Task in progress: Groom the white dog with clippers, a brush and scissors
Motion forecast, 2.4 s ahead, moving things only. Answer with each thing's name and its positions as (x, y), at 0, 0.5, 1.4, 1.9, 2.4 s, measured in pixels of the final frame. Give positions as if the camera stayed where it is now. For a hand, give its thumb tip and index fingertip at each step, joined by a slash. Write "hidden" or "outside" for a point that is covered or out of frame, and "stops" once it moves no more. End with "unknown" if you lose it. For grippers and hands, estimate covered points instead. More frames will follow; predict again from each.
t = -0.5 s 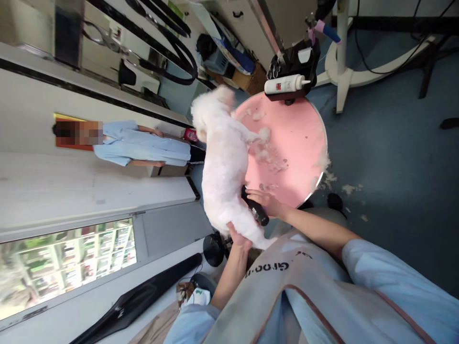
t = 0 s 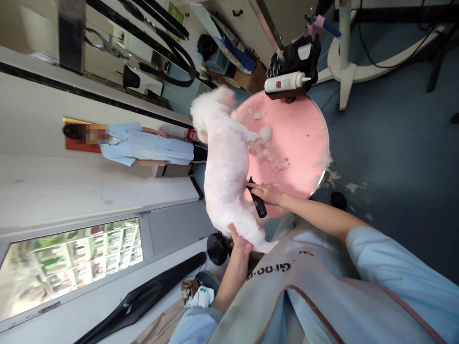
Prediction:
black electric clippers: (257, 199) (269, 173) (255, 189) (248, 166) (264, 174)
white fluffy dog: (226, 165) (226, 168) (228, 166) (233, 162) (238, 158)
left hand: (227, 220)/(249, 221) (229, 221)/(251, 221) (239, 220)/(256, 218) unknown
right hand: (255, 194)/(250, 195) (253, 178)/(253, 174) (246, 195)/(249, 192) (235, 177)/(242, 178) (254, 187)/(256, 183)

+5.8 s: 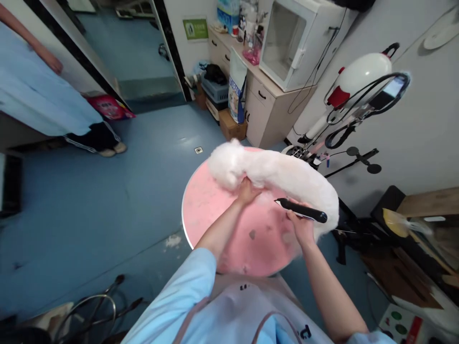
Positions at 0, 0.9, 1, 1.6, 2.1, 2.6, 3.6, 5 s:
black electric clippers: (302, 210) (291, 178) (291, 178) (280, 170) (268, 168) (270, 177) (243, 180) (249, 273)
white fluffy dog: (276, 172) (267, 161) (265, 161) (262, 156) (255, 157) (252, 159) (249, 166) hidden
left hand: (260, 190)/(254, 176) (240, 197)/(245, 194) (239, 198)/(243, 196) (222, 200)/(219, 200) (224, 203)/(220, 202) (217, 208)/(213, 207) (213, 209)/(220, 207) unknown
right hand: (287, 209)/(294, 204) (283, 171)/(287, 172) (283, 171)/(287, 172) (273, 165)/(271, 167) (262, 163)/(266, 166) (262, 172)/(263, 175) (231, 175)/(239, 177) (256, 271)/(255, 277)

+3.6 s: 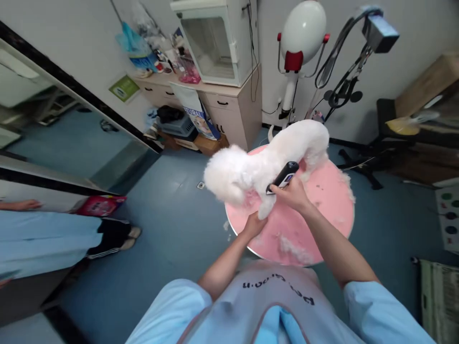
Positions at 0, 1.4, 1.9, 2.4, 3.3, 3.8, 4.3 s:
black electric clippers: (283, 178) (333, 245) (273, 204) (271, 171) (250, 180) (254, 191) (257, 186)
white fluffy dog: (267, 164) hidden (266, 144) (268, 129) (271, 127) (271, 140) (283, 145)
right hand: (271, 181)/(277, 178) (338, 239)/(340, 244) (260, 193)/(273, 190) (256, 168)/(269, 164) (247, 174)/(257, 173) (250, 180)/(258, 180) (254, 182)/(258, 179)

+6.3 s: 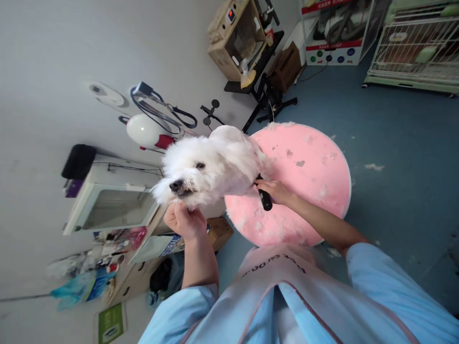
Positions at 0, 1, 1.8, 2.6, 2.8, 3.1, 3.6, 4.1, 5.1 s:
black electric clippers: (264, 194) (245, 180) (240, 172) (246, 158) (245, 162) (244, 167) (243, 163) (246, 156) (245, 196)
white fluffy dog: (215, 166) (192, 179) (183, 189) (182, 189) (181, 189) (183, 190) (182, 190) (181, 190) (183, 187)
left hand: (183, 200)/(181, 221) (177, 187)/(190, 201) (169, 191)/(186, 203) (169, 191)/(186, 202) (170, 191)/(187, 202) (171, 191)/(188, 202) (171, 192)/(188, 203) (170, 192)/(187, 203) (187, 177)/(191, 194)
right hand: (260, 196)/(254, 192) (231, 191)/(237, 176) (230, 187)/(235, 172) (242, 173)/(240, 161) (240, 176)/(239, 165) (237, 179)/(239, 168) (239, 176)/(239, 166) (234, 173)/(237, 165) (232, 196)/(242, 186)

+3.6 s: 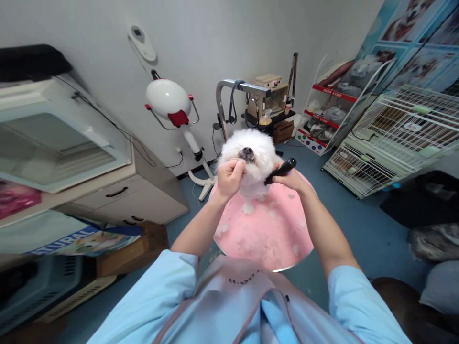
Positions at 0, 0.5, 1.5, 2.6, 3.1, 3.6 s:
black electric clippers: (280, 171) (290, 166) (276, 194) (236, 206) (257, 225) (255, 209)
white fluffy dog: (251, 163) (250, 163) (249, 162) (246, 161) (268, 169) (274, 171)
left hand: (244, 160)/(242, 176) (244, 160)/(242, 176) (263, 156)/(254, 170) (273, 168)/(257, 179) (254, 195)/(254, 187) (265, 193)/(263, 192)
right hand: (272, 178)/(273, 172) (273, 174)/(275, 170) (265, 190)/(274, 186) (237, 207)/(237, 197) (249, 224)/(255, 221) (247, 217)/(252, 210)

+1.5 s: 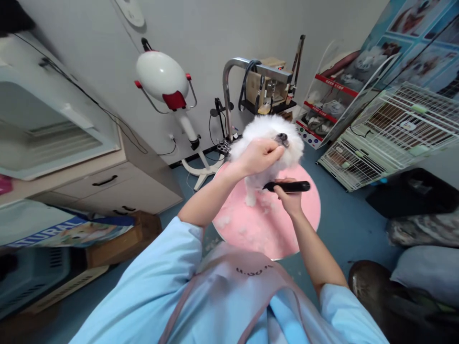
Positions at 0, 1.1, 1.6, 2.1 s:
black electric clippers: (287, 186) (240, 197) (262, 216) (261, 200)
white fluffy dog: (265, 153) (261, 152) (273, 160) (281, 162)
left hand: (281, 147)/(271, 162) (292, 160)/(275, 171) (258, 187)/(257, 178) (270, 184)/(268, 184)
right hand: (276, 182)/(284, 178) (241, 198)/(242, 188) (253, 215)/(259, 211) (253, 208)/(257, 201)

